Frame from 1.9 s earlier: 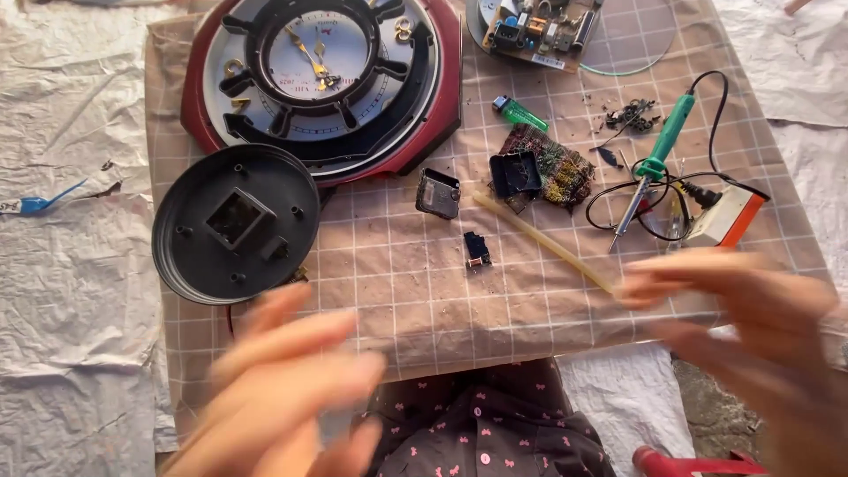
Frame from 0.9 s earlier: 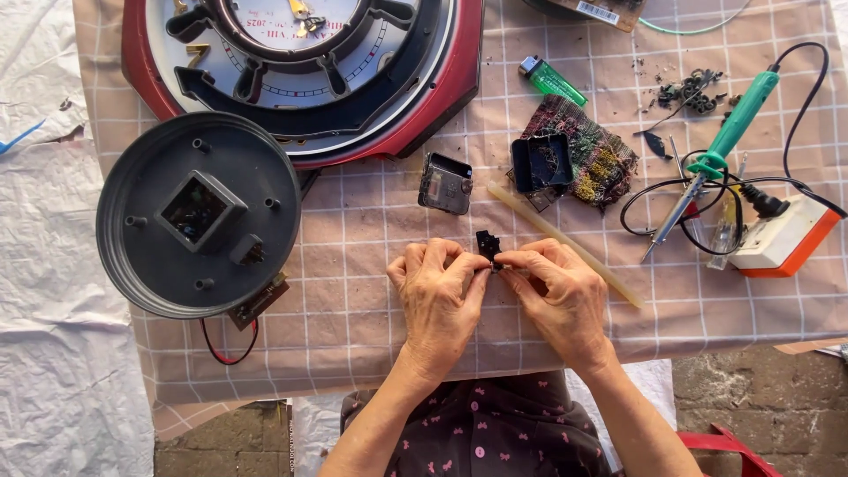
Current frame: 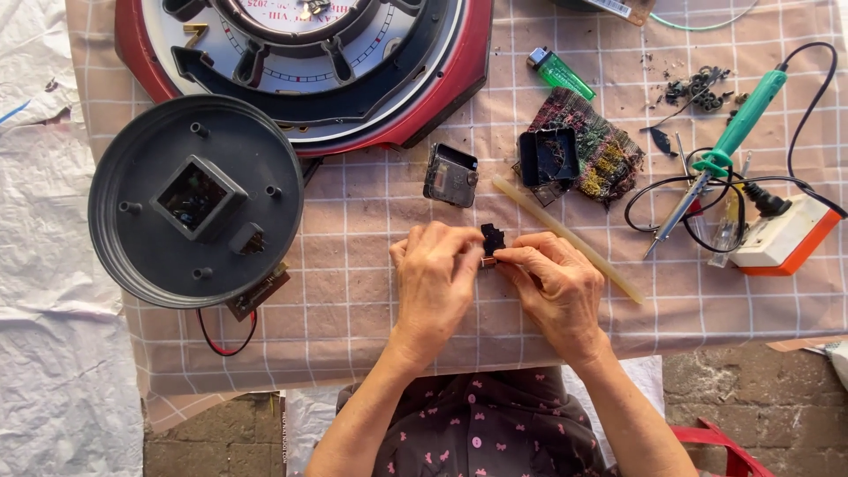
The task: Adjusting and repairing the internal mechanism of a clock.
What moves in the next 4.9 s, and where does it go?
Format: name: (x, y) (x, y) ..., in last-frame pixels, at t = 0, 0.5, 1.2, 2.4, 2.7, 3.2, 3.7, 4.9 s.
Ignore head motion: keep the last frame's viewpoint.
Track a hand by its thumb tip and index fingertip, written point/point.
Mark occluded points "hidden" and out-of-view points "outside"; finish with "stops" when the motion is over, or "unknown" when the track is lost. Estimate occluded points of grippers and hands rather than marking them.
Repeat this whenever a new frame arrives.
small black clock movement plate with copper coil: (492, 244) (495, 246) (497, 250) (521, 263) (525, 264) (525, 267) (525, 281) (494, 261)
left hand: (484, 259)/(485, 252) (481, 242)/(492, 225) (491, 270)/(494, 229) (514, 280)/(498, 238) (524, 296)/(506, 245) (518, 292)/(512, 271) (522, 299)/(520, 287) (492, 278)/(497, 270)
right hand: (498, 257)/(497, 256) (503, 258)/(501, 260) (506, 261)/(501, 266) (515, 288)/(520, 277) (520, 283)/(526, 278) (528, 284)/(528, 285) (530, 301)/(529, 301) (678, 105)/(681, 102)

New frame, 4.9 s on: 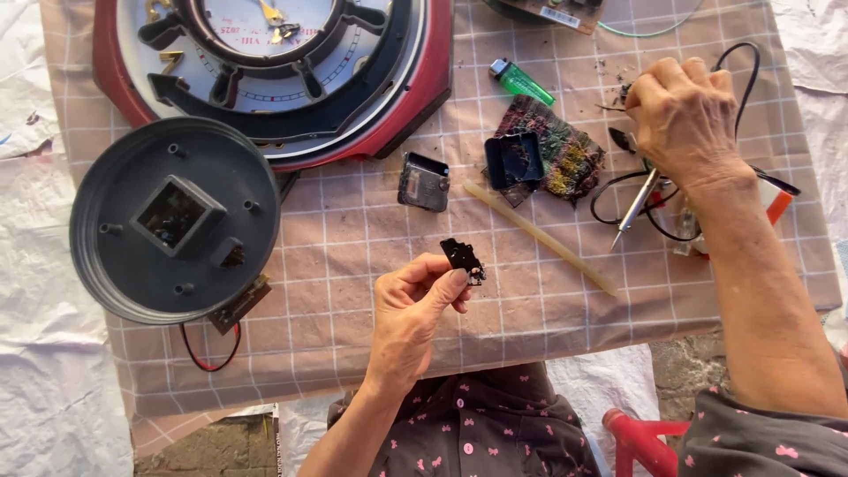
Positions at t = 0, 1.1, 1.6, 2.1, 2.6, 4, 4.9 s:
small black clock movement plate with copper coil: (464, 261) (451, 277) (458, 284) (472, 286) (481, 288) (454, 269) (450, 266)
short thin black wire: (615, 109) (510, 326) (510, 325) (515, 321) (504, 310) (481, 296) (478, 285)
left hand: (464, 278)/(469, 270) (451, 282)/(448, 272) (450, 292)/(451, 275) (459, 292)/(461, 278) (470, 290)/(470, 281) (459, 282)/(456, 280) (452, 275)/(454, 275)
right hand: (633, 109)/(636, 106) (513, 320)/(515, 337) (511, 314)/(524, 341) (509, 303)/(522, 331) (495, 286)/(508, 313) (486, 306)/(486, 299) (474, 295)/(477, 278)

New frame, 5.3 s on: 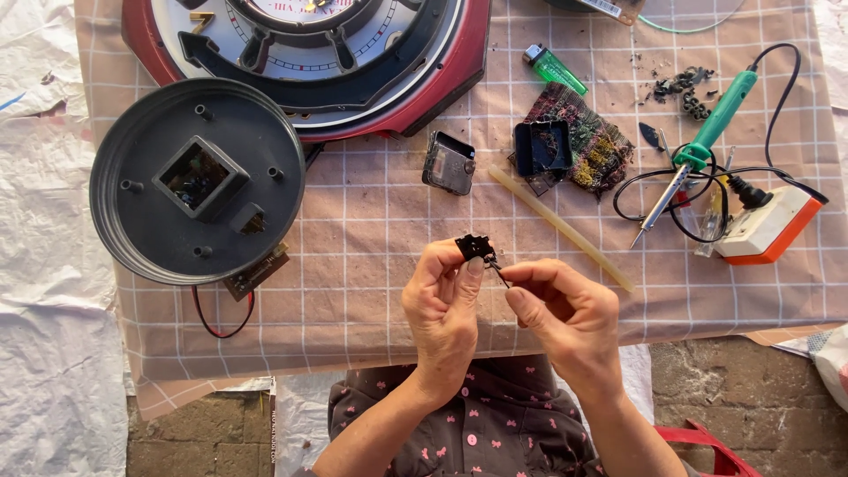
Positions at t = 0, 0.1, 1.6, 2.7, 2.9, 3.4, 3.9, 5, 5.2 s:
small black clock movement plate with copper coil: (477, 249) (480, 249) (475, 248) (488, 253) (490, 255) (502, 275) (501, 286) (503, 268) (502, 265)
short thin black wire: (505, 281) (508, 282) (497, 277) (497, 283) (497, 287) (505, 316) (515, 267) (511, 245) (507, 241)
left hand: (481, 261)/(479, 258) (482, 262)/(481, 256) (476, 256)/(477, 255) (486, 255)/(491, 260) (488, 256)/(490, 265) (497, 280)/(500, 288) (503, 296)/(503, 303) (505, 272)/(508, 280) (506, 273)/(510, 279)
right hand: (505, 294)/(506, 279) (509, 294)/(507, 274) (498, 291)/(512, 280) (500, 278)/(505, 277) (498, 273)/(504, 276) (508, 271)/(509, 272) (509, 277)/(524, 251) (508, 299)/(521, 290) (531, 302)/(534, 293)

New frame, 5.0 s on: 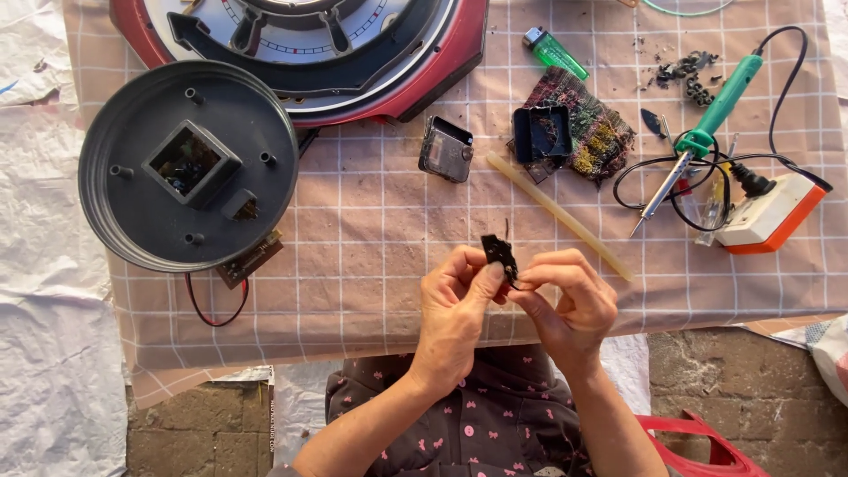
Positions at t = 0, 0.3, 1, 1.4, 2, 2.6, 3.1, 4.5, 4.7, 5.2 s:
left hand: (502, 261)/(504, 269) (503, 262)/(506, 268) (502, 262)/(501, 265) (507, 262)/(508, 272) (506, 261)/(506, 266) (500, 261)/(502, 270) (506, 260)/(506, 272) (509, 265)/(502, 288) stops
right hand: (504, 289)/(518, 279) (528, 291)/(531, 282) (521, 276)/(522, 273) (528, 275)/(530, 279) (523, 277)/(528, 273) (520, 278)/(526, 273) (527, 280)/(527, 279) stops

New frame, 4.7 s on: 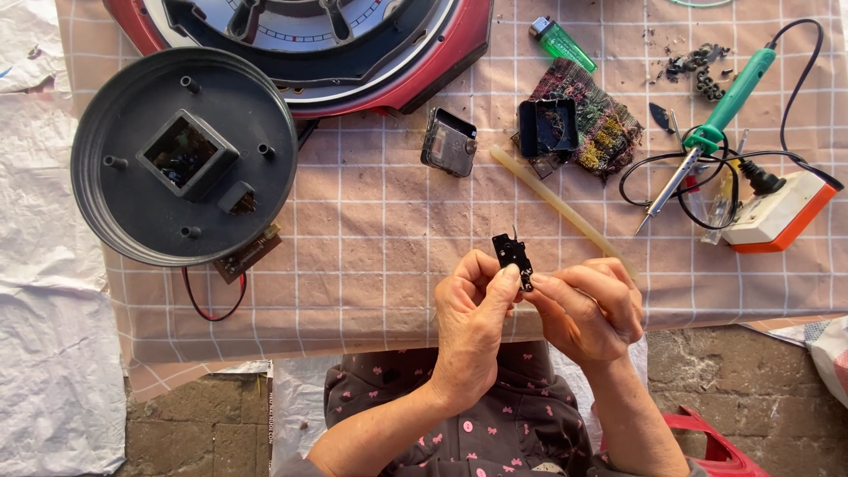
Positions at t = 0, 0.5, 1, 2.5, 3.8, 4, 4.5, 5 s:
small black clock movement plate with copper coil: (513, 260) (516, 261) (515, 259) (519, 264) (500, 247) (504, 249) (511, 250) (501, 252)
short thin black wire: (515, 233) (519, 237) (514, 234) (516, 237) (499, 223) (500, 226) (506, 222) (494, 224)
left hand: (515, 266)/(507, 293) (517, 268)/(509, 293) (517, 267)/(508, 289) (517, 272)/(511, 288) (505, 249)/(506, 269) (509, 254)/(509, 273) (498, 248)/(506, 275) (497, 250)/(502, 250)
right hand: (524, 289)/(539, 278) (529, 287)/(540, 282) (537, 279)/(538, 284) (539, 291)/(544, 272) (525, 263)/(513, 251) (517, 268)/(510, 250) (528, 256)/(521, 259) (535, 260)/(523, 252)

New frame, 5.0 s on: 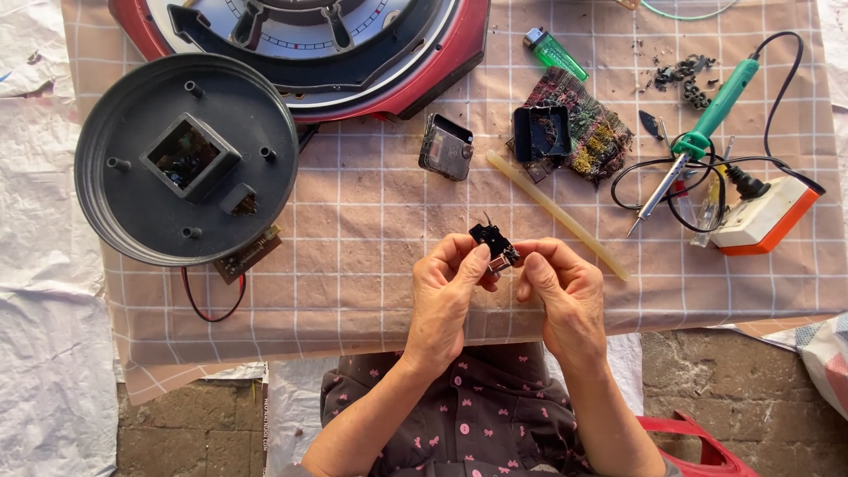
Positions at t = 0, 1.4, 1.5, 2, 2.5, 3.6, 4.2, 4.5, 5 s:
small black clock movement plate with copper coil: (494, 246) (510, 247) (509, 248) (510, 251) (509, 275) (489, 298) (496, 280) (493, 262) (507, 267)
short thin black wire: (488, 220) (513, 221) (515, 221) (514, 225) (516, 251) (508, 287) (495, 257) (489, 243) hidden
left hand: (490, 244)/(495, 245) (514, 268)/(501, 238) (514, 269)/(502, 235) (517, 272)/(510, 256) (510, 284)/(503, 280) (495, 309)/(496, 300) (498, 293)/(496, 282) (499, 274)/(493, 268) (513, 272)/(506, 257)
right hand: (527, 254)/(516, 248) (528, 254)/(517, 263) (525, 256)/(516, 268) (528, 260)/(519, 277) (551, 266)/(540, 241) (514, 267)/(517, 264) (495, 261)/(502, 265) (538, 266)/(539, 243) (507, 278)/(516, 265)

